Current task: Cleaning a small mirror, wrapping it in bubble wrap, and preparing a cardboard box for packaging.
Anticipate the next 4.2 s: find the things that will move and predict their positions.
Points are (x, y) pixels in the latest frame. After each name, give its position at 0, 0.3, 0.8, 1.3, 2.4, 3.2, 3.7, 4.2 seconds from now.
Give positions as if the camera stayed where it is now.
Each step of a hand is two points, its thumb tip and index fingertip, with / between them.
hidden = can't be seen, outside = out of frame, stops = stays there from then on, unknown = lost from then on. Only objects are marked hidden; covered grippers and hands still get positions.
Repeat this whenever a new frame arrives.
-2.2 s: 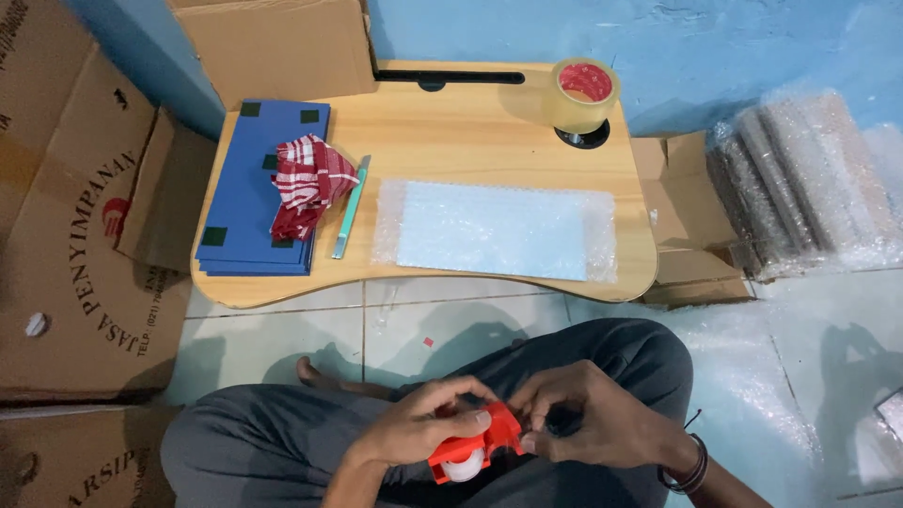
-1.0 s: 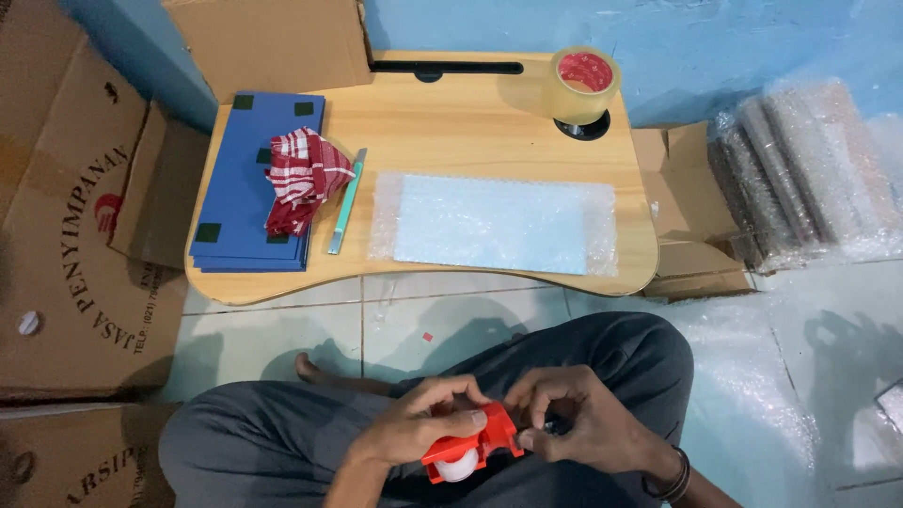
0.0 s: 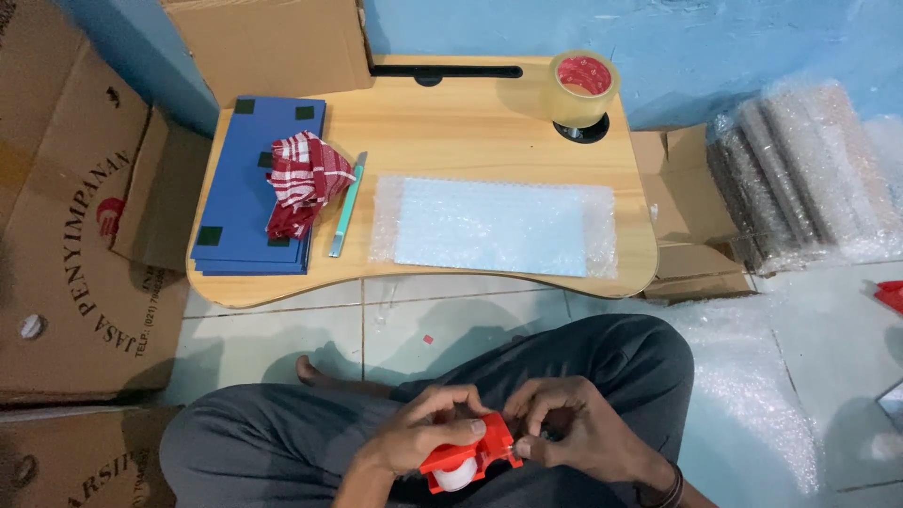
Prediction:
red tape dispenser: (468, 453) (477, 480) (328, 361) (236, 229) (224, 229) stops
small piece of clear tape: (511, 449) (514, 427) (551, 373) (529, 364) (501, 324) (518, 288) (515, 276) (514, 274)
left hand: (478, 427)/(482, 425) (487, 456)/(501, 456) (314, 327)/(327, 310) (203, 216)/(207, 195) (498, 310)/(498, 307) (476, 288)/(497, 266) (483, 276)/(506, 266) (481, 274)/(503, 267)
right hand: (517, 451)/(537, 448) (519, 426)/(540, 423) (558, 389)/(556, 390) (531, 383)/(525, 379) (501, 345)/(499, 336) (522, 290)/(510, 292) (521, 264)/(516, 274) (520, 261)/(516, 275)

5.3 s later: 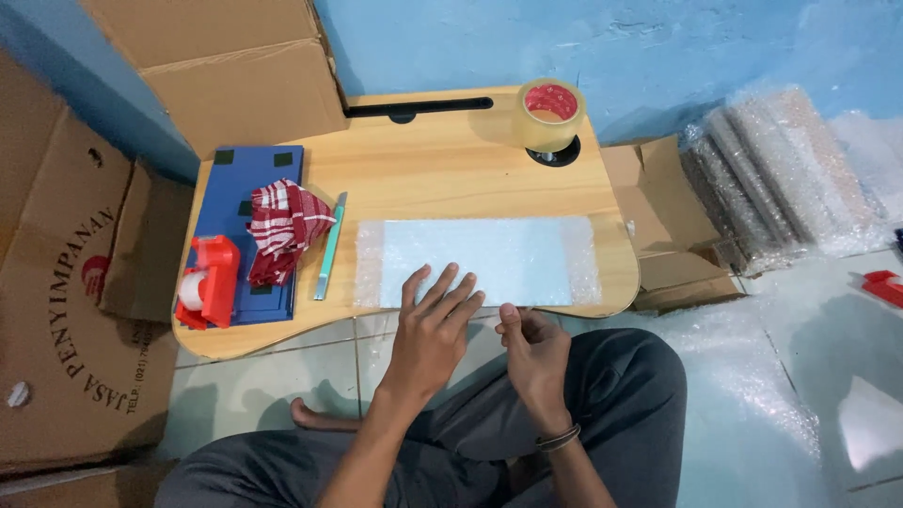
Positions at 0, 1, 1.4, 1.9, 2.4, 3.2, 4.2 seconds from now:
left hand: (468, 305)/(484, 296) (464, 327)/(487, 310) (465, 331)/(490, 314) (467, 329)/(489, 313) (471, 334)/(483, 307) (421, 335)/(427, 314) (416, 330)/(421, 301)
right hand: (508, 301)/(498, 320) (506, 319)/(496, 332) (504, 321)/(492, 335) (520, 323)/(497, 341) (508, 322)/(487, 330) (554, 315)/(537, 326) (530, 332)/(529, 290)

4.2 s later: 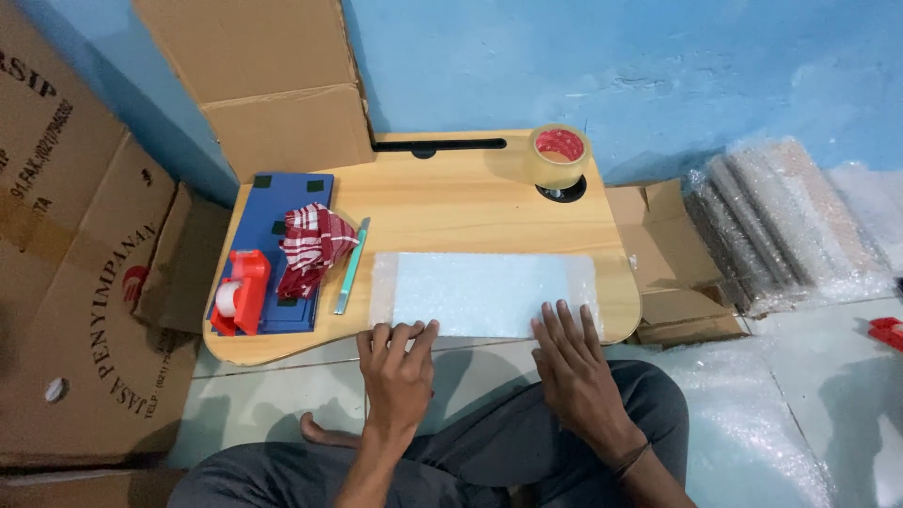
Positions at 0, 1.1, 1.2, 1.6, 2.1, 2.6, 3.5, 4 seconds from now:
left hand: (427, 349)/(433, 321) (501, 268)/(493, 235) (499, 270)/(487, 236) (478, 280)/(445, 245) (449, 281)/(413, 247) (490, 279)/(470, 245) (457, 285)/(431, 251) (458, 283)/(430, 247)
right hand: (535, 357)/(535, 316) (503, 262)/(497, 229) (504, 260)/(505, 237) (517, 265)/(524, 241) (541, 270)/(543, 244) (496, 280)/(496, 249) (542, 287)/(538, 263) (548, 284)/(547, 263)

